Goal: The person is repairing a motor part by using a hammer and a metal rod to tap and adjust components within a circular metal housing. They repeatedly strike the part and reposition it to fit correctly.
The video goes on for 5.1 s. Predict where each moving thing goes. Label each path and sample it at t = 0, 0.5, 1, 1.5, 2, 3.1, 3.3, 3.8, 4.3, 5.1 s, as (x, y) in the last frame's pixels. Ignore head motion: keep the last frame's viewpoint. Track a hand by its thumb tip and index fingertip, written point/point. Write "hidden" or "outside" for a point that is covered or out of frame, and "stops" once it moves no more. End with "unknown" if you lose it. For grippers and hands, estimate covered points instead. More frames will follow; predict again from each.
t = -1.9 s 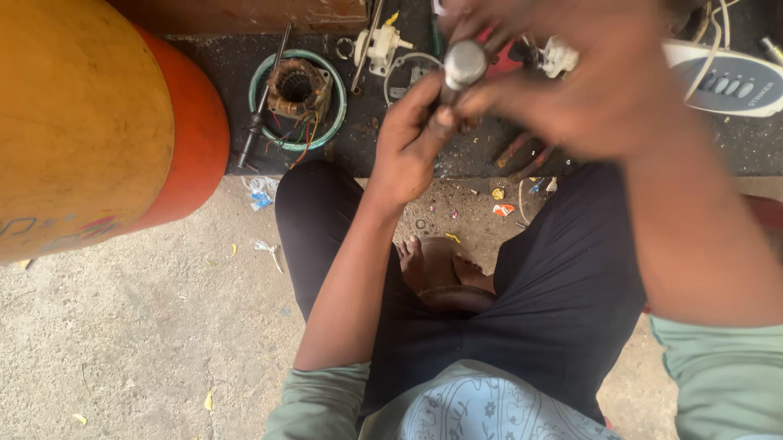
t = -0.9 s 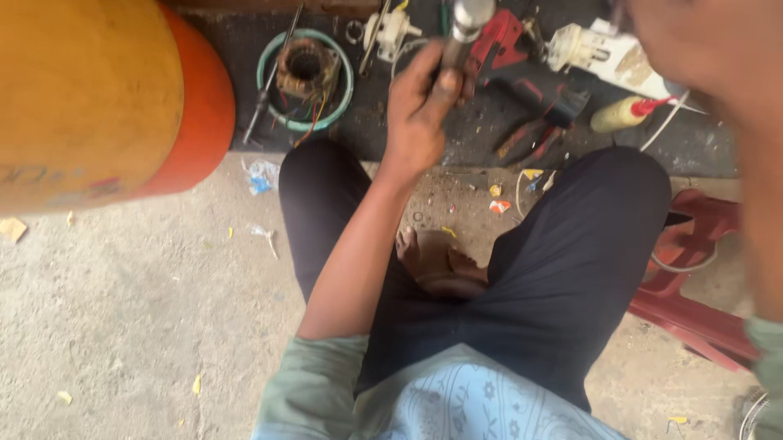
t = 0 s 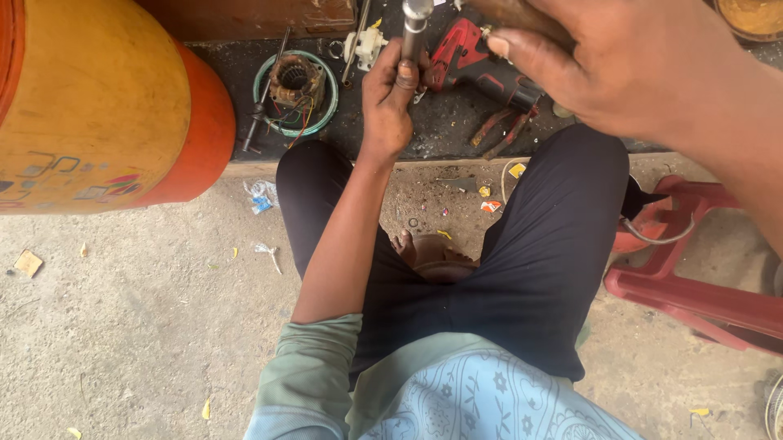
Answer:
wooden-handled ball-peen hammer: (526, 17) (526, 20) (526, 23) (496, 48) (554, 18) (490, 56) (559, 32) (556, 36) (554, 39) (538, 36)
dull metal tube with holes: (409, 68) (409, 67) (404, 68) (408, 69) (408, 92) stops
shiny steel rod with round head: (414, 27) (413, 25) (409, 29) (409, 47) (421, 43) (421, 59) (424, 43) (432, 47) (425, 52) (424, 60)
left hand: (409, 60)/(426, 67) (409, 60)/(426, 66) (404, 63)/(424, 66) (409, 63)/(426, 69) (431, 84)/(426, 74) (438, 73)/(436, 75) (437, 74)/(436, 76) (441, 77)/(438, 78) (438, 79)/(437, 85) (439, 78)/(435, 78)

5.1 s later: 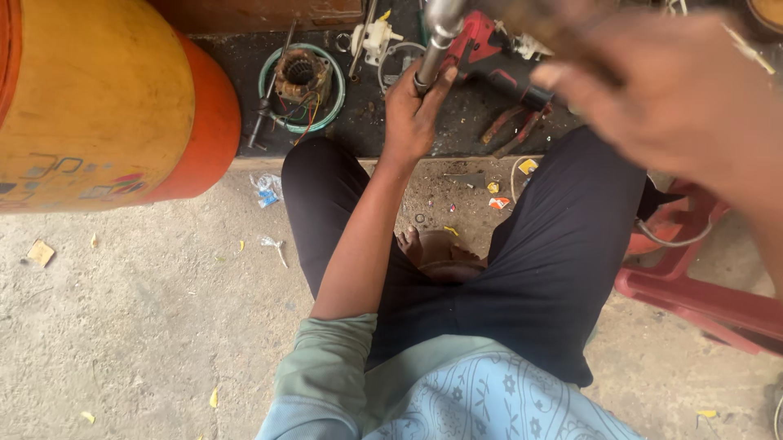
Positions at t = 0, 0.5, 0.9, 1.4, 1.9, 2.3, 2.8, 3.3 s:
wooden-handled ball-peen hammer: (557, 37) (547, 37) (503, 74) (520, 69) (517, 34) (546, 37) (543, 11) (543, 11)
dull metal tube with holes: (421, 87) (421, 86) (416, 91) (418, 89) (412, 88) (415, 131) (440, 182) (440, 200)
shiny steel rod with round head: (434, 54) (433, 57) (429, 63) (425, 70) (424, 33) (390, 26) (469, 61) (474, 90)
left hand: (450, 73)/(445, 72) (450, 72)/(444, 77) (447, 73)/(441, 77) (449, 75)/(445, 73) (439, 79)/(425, 103) (426, 84)/(416, 116) (473, 152)/(460, 166) (474, 178)/(457, 197)
right hand: (561, 92)/(558, 23) (556, 97)/(561, 22) (525, 124)/(520, 45) (531, 113)/(529, 26) (501, 53)/(507, 16) (480, 54)/(488, 36) outside/(463, 23) (470, 29)/(469, 50)

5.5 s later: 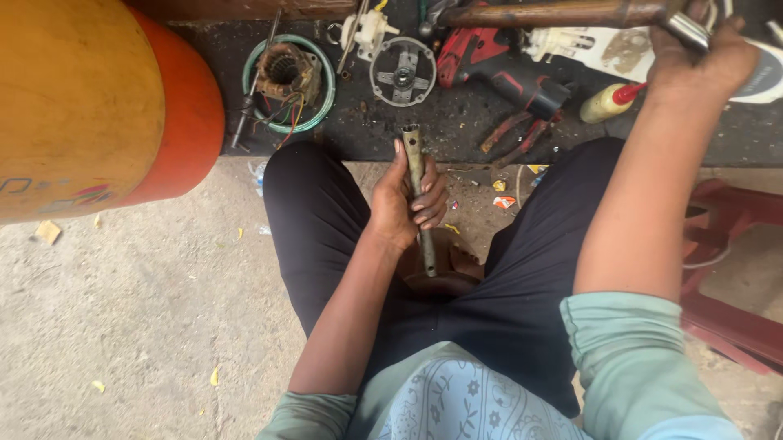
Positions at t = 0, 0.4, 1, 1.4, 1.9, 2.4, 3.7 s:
wooden-handled ball-peen hammer: (551, 15) (551, 15) (551, 15) (551, 15) (551, 15) (551, 15) (593, 8)
dull metal tube with holes: (420, 198) (418, 178) (471, 160) (503, 45) (437, 53) (430, 63) (428, 56)
shiny steel rod with round head: (685, 29) (654, 18) outside hidden hidden hidden hidden
circular metal motor housing: (403, 72) (403, 72) (403, 72) (407, 76) (418, 100) stops
left hand: (391, 139)/(419, 187) (398, 143)/(429, 164) (414, 124)/(416, 120) (391, 96)/(378, 69) (395, 108)/(392, 78) (397, 107)/(397, 77) (431, 87)/(425, 62)

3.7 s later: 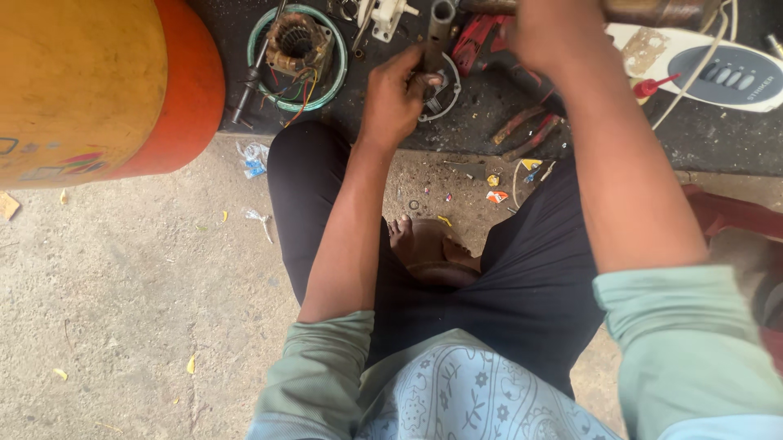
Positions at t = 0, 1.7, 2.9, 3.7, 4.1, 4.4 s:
wooden-handled ball-peen hammer: (606, 7) (513, 37) (553, 35) (502, 39) (536, 69) (594, 119)
dull metal tube with holes: (434, 43) (431, 32) (430, 29) (430, 34) (425, 36) (395, 18)
left hand: (435, 76)/(432, 49) (427, 50)/(433, 39) (428, 50)/(432, 37) (428, 49)/(440, 27) (431, 61)/(431, 46) (412, 39)/(413, 23)
right hand: (519, 25)/(523, 18) (506, 63)/(507, 17) (516, 52)/(536, 14) (481, 71)/(487, 3) (503, 89)/(523, 36) (545, 93)/(566, 30)

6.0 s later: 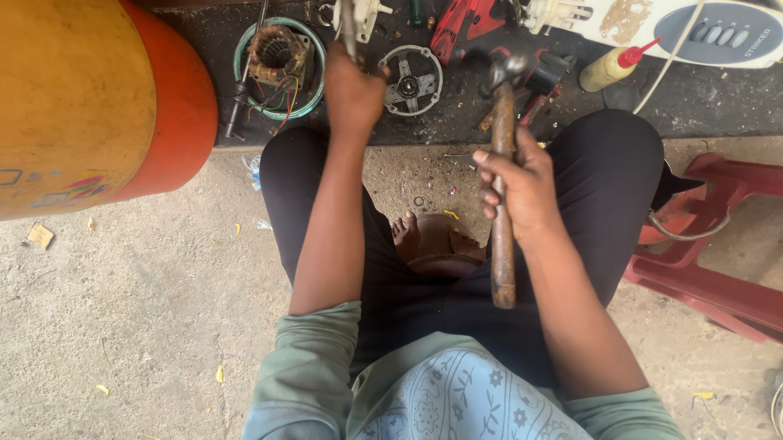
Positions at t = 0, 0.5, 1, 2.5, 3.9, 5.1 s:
wooden-handled ball-peen hammer: (503, 177) (492, 176) (490, 177) (487, 178) stops
dull metal tube with holes: (350, 43) (360, 46) (366, 45) (357, 45) (365, 31) (405, 60)
left hand: (389, 65)/(358, 52) (407, 86)/(368, 75) (400, 87)/(374, 79) (401, 89)/(372, 75) (381, 46)/(371, 18) (400, 103)/(396, 83)
right hand: (476, 156)/(487, 128) (465, 158)/(477, 137) (462, 158)/(478, 143) (459, 159)/(474, 142) (461, 159)/(474, 142) (458, 163)/(469, 129)

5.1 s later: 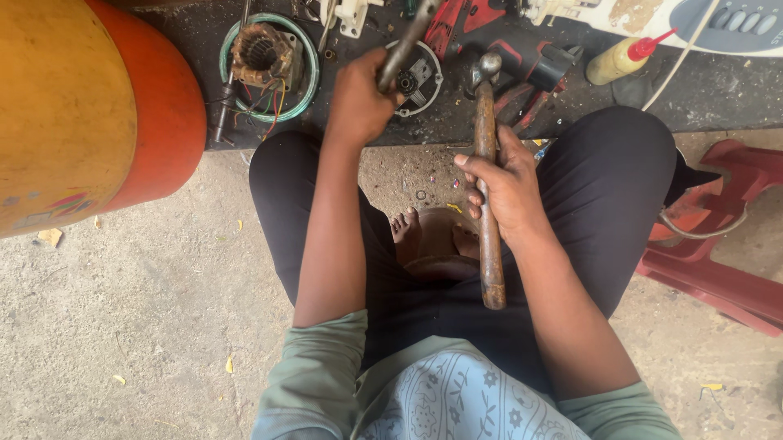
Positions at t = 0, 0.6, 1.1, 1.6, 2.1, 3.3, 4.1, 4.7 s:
wooden-handled ball-peen hammer: (487, 178) (486, 179) (486, 178) (485, 180) (485, 180) (490, 190) (493, 201) (493, 202)
dull metal tube with holes: (404, 49) (411, 56) (410, 54) (356, 41) (361, 29) (385, 23) (369, 57) (369, 57)
circular metal motor housing: (407, 78) (406, 78) (404, 77) (403, 79) (403, 79) (403, 79) (413, 98) (413, 99)
left hand: (399, 95)/(394, 74) (417, 126)/(395, 93) (417, 123)/(392, 91) (358, 37)/(341, 3) (377, 52)/(372, 23) (376, 73)/(382, 43) (408, 116)/(390, 68) (412, 114)/(389, 79)
right hand: (458, 160)/(470, 123) (455, 160)/(471, 121) (455, 159)/(470, 119) (454, 161)/(469, 122) (454, 160)/(468, 123) (457, 173)/(472, 130) (460, 187)/(474, 142) (461, 187)/(473, 145)

